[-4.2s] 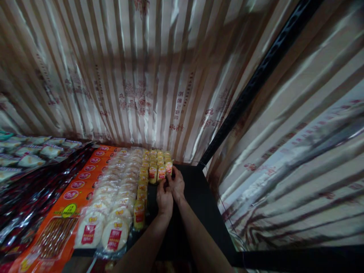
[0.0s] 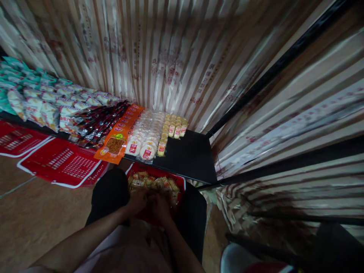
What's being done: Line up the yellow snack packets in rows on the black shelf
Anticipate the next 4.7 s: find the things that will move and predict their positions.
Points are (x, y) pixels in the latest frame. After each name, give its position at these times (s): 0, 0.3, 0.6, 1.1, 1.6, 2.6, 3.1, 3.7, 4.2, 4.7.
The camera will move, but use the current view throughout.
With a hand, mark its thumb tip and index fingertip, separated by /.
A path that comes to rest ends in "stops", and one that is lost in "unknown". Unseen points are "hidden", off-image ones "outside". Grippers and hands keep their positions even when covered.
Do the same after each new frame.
yellow snack packet with red label: hidden hidden hidden (159, 195) (170, 181) (175, 177) (185, 156) (190, 134) (186, 132) (185, 132)
left hand: (145, 196)/(152, 193) (153, 200)/(158, 198) (154, 201)/(156, 202) (155, 202)/(159, 194) (164, 190)/(165, 178) (172, 174)/(178, 166) (184, 152)/(185, 146) (184, 143)/(185, 136) (181, 141)/(182, 134) (180, 141)/(180, 134)
right hand: (154, 201)/(151, 193) (158, 201)/(154, 197) (159, 198)/(156, 197) (161, 194)/(160, 193) (172, 185)/(178, 175) (174, 182)/(175, 172) (184, 160)/(183, 158) (189, 137)/(189, 137) (186, 134)/(187, 135) (186, 134)/(186, 134)

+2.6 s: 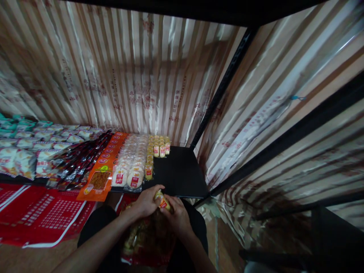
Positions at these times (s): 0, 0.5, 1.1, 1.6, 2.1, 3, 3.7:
yellow snack packet with red label: (162, 202) (170, 177) (172, 152) (169, 151) stops
left hand: (158, 199)/(164, 188) (168, 172)/(169, 166) (169, 162)/(168, 155) (166, 160)/(165, 153) (164, 160)/(164, 153) (168, 157)/(169, 153) (169, 160)/(170, 156)
right hand: (162, 207)/(163, 196) (169, 180)/(169, 178) (172, 154)/(173, 154) (170, 152)/(171, 152) (169, 152)/(170, 152) (169, 155)/(170, 151) (171, 157)/(173, 153)

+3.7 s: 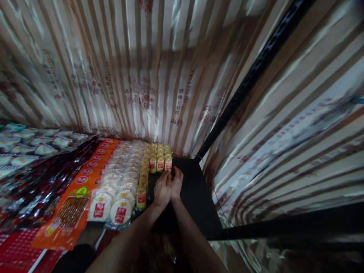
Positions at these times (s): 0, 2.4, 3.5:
yellow snack packet with red label: hidden (147, 256) (161, 197)
left hand: (168, 179)/(170, 173) (136, 262)/(142, 256) (162, 216)/(162, 205)

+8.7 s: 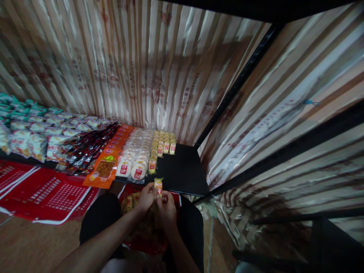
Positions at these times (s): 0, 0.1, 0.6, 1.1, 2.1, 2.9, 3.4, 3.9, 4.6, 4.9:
yellow snack packet with red label: (158, 187) (160, 187) (168, 168) (169, 151) stops
left hand: (161, 188)/(160, 186) (163, 187)/(162, 185) (165, 172)/(165, 166) (170, 161)/(166, 155) (168, 160)/(168, 155) (167, 161)/(169, 157) (170, 174)/(170, 168) (150, 213)/(155, 207) (138, 216)/(143, 212) (147, 202)/(149, 197)
right hand: (159, 195)/(160, 193) (163, 191)/(164, 189) (170, 169)/(170, 169) (171, 153)/(171, 152) (167, 156)/(168, 154) (167, 156)/(166, 155) (168, 171)/(166, 166) (151, 210)/(147, 203) (143, 220)/(143, 212) (149, 209)/(149, 203)

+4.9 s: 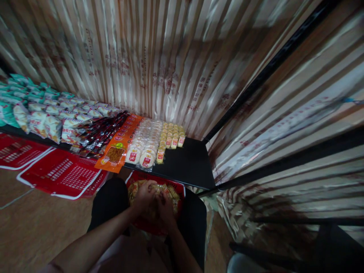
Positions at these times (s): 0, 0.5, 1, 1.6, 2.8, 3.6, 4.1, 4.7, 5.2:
yellow snack packet with red label: (158, 190) (168, 181) (172, 180) (177, 175) (186, 145) (182, 143) stops
left hand: (154, 189)/(157, 185) (163, 183)/(162, 174) (169, 182)/(174, 178) (175, 180)/(175, 170) (180, 158)/(181, 147) (178, 155)/(180, 146) (178, 155)/(179, 146) (180, 155)/(182, 146) (179, 154)/(183, 145)
right hand: (156, 196)/(156, 191) (168, 185)/(168, 181) (177, 186)/(176, 179) (184, 181)/(185, 172) (186, 148)/(187, 146) (183, 146)/(182, 144) (182, 146)/(181, 143) (182, 147)/(181, 143) (184, 145)/(185, 141)

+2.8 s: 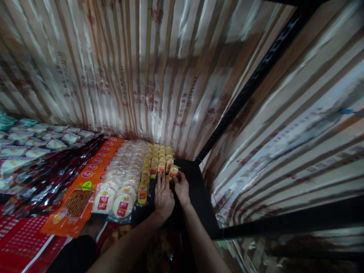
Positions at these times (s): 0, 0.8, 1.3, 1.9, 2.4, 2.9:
yellow snack packet with red label: (173, 172) (169, 169) stops
right hand: (175, 176)/(175, 172) (171, 173)/(170, 169) (169, 173)/(169, 168) (169, 174)/(169, 168) (172, 172)/(173, 165) (173, 159)/(168, 155)

